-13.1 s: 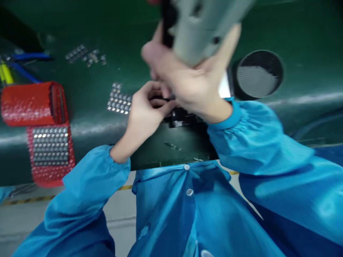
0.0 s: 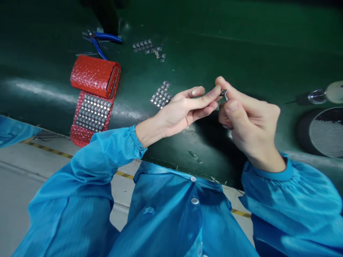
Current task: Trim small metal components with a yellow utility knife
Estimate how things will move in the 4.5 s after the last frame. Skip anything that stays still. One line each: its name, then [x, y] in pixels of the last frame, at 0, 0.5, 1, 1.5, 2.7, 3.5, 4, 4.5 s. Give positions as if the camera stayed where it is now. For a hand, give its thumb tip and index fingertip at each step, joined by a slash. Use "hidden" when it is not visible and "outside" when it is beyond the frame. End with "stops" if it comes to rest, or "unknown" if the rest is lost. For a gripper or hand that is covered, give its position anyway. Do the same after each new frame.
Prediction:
yellow utility knife: [227, 101] [229, 102] [228, 102] [229, 112] [231, 114] [234, 108] [234, 107] [228, 106]
small metal component: [223, 93] [226, 97] [225, 95] [225, 96] [225, 99] [225, 87] [228, 97] [224, 101]
left hand: [219, 94]/[196, 97] [218, 97]/[206, 97] [224, 91]/[194, 98] [233, 98]/[193, 97] [237, 101]/[197, 99] [226, 82]/[220, 84] [241, 96]/[210, 88] [235, 103]/[201, 92]
right hand: [226, 106]/[219, 80] [226, 107]/[218, 82] [226, 108]/[218, 81] [229, 106]/[224, 81] [229, 104]/[214, 86] [241, 90]/[216, 72] [231, 107]/[222, 80] [226, 110]/[213, 89]

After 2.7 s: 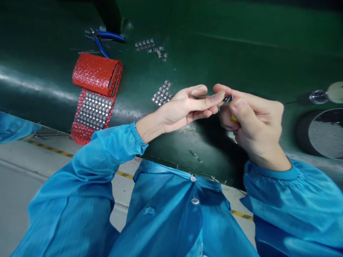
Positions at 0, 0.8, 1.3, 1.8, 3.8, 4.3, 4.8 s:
yellow utility knife: [233, 113] [235, 107] [236, 106] [230, 105] [238, 107] [234, 102] [230, 97]
small metal component: [227, 99] [227, 86] [230, 96] [227, 99] [214, 84] [156, 65] [160, 71]
left hand: [239, 100]/[198, 98] [228, 82]/[222, 84] [243, 96]/[211, 87] [236, 102]/[203, 92] [218, 84]/[203, 78] [163, 67]/[165, 66] [161, 63]/[166, 52]
right hand: [231, 104]/[215, 85] [242, 90]/[217, 72] [232, 106]/[224, 79] [227, 110]/[215, 88] [240, 86]/[224, 73] unknown

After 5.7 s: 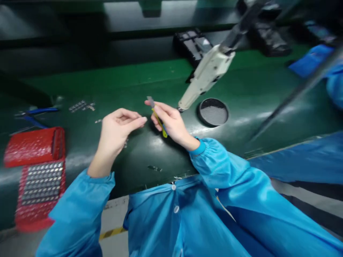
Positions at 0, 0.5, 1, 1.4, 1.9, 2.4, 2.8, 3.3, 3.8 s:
yellow utility knife: [158, 117] [159, 119] [160, 121] [161, 123] [157, 126] [151, 128] [153, 126] [151, 127] [149, 127]
small metal component: [141, 118] [143, 116] [143, 113] [147, 115] [150, 121] [151, 124] [152, 124] [149, 124] [146, 124]
left hand: [149, 120]/[137, 117] [149, 115]/[149, 114] [144, 113]/[143, 114] [145, 116]/[144, 114] [148, 118]/[144, 116] [150, 121]/[143, 122] [151, 119]/[145, 124] [151, 121]/[145, 124] [149, 124]/[144, 124]

